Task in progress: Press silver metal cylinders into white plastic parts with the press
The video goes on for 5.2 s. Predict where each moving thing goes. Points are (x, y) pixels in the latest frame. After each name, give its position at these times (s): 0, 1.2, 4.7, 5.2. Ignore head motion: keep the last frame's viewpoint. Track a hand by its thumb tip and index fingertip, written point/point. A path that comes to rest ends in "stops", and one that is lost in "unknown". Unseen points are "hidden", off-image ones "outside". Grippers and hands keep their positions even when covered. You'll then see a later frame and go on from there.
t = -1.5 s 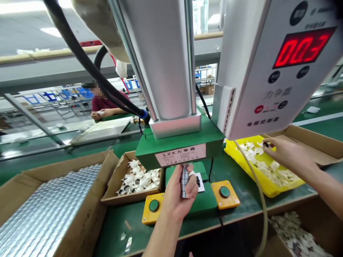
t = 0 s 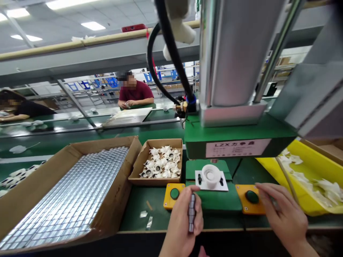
stack of silver metal cylinders: (191, 212) (189, 183) (191, 185) (172, 200)
white plastic part: hidden hidden (229, 161) (223, 166)
left hand: (191, 188)/(198, 189) (198, 179)/(196, 177) (199, 182)/(196, 180) (181, 194)/(177, 188)
right hand: (260, 194)/(256, 186) (316, 178)/(310, 173) (210, 179)/(210, 177) (244, 198)/(242, 187)

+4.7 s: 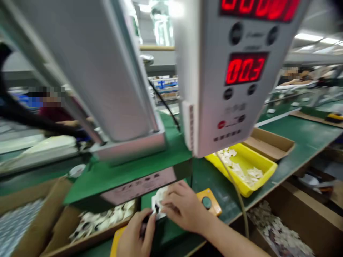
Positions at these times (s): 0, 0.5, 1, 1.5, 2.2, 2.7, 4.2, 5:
stack of silver metal cylinders: (144, 228) outside outside (135, 244) (150, 232) (154, 218) hidden (147, 226)
white plastic part: (162, 195) (151, 207) (151, 207) (151, 207) hidden hidden hidden hidden
white plastic part: hidden hidden hidden hidden hidden hidden (168, 199) (187, 197)
left hand: (153, 219)/(152, 216) (131, 250)/(128, 240) outside/(125, 248) (132, 218)/(140, 217) (152, 215)/(154, 205) (151, 198)/(158, 196) outside/(124, 252) (149, 209)/(150, 204)
right hand: (162, 212)/(163, 208) (200, 215)/(195, 205) (208, 214)/(205, 209) (178, 204)/(179, 182) (226, 160)/(222, 158) (231, 164)/(235, 165) (208, 209)/(200, 195) (170, 202)/(172, 187)

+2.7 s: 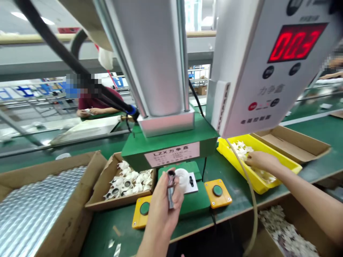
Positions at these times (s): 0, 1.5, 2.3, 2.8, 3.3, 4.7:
stack of silver metal cylinders: (171, 190) hidden (164, 196) hidden hidden (162, 200)
white plastic part: hidden (181, 180) (199, 181) (171, 182) hidden hidden
left hand: (169, 173)/(174, 173) (143, 223)/(144, 213) (166, 184)/(166, 180) (167, 187)/(170, 188) (165, 187)/(171, 190) (162, 174)/(167, 172)
right hand: (245, 159)/(250, 161) (218, 194)/(211, 181) (185, 179)/(186, 169) (159, 190)/(158, 180) (136, 179)/(134, 172) (247, 160)/(247, 154)

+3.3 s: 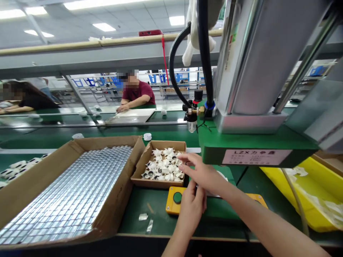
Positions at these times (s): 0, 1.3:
left hand: (203, 182)/(206, 186) (204, 168)/(207, 168)
right hand: (180, 166)/(177, 160) (305, 181)/(304, 173)

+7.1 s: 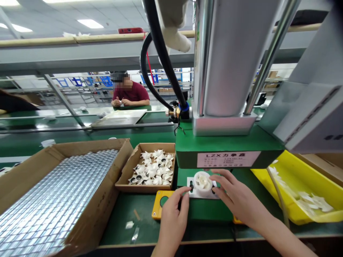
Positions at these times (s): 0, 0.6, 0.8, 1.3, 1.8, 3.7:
left hand: (186, 195)/(189, 190) (165, 210)/(166, 202) (169, 203)/(170, 203) (167, 201)/(170, 200) (164, 209)/(166, 204) (184, 184)/(186, 183)
right hand: (218, 190)/(211, 185) (254, 219)/(240, 208) (250, 217)/(242, 207) (251, 219)/(240, 206) (249, 220)/(239, 210) (171, 180)/(164, 176)

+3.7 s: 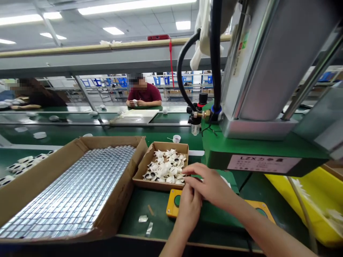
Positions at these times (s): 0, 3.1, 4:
white plastic part: hidden (229, 217) (217, 181)
right hand: (188, 178)/(182, 174) (241, 232)/(230, 220) (223, 190)/(219, 187)

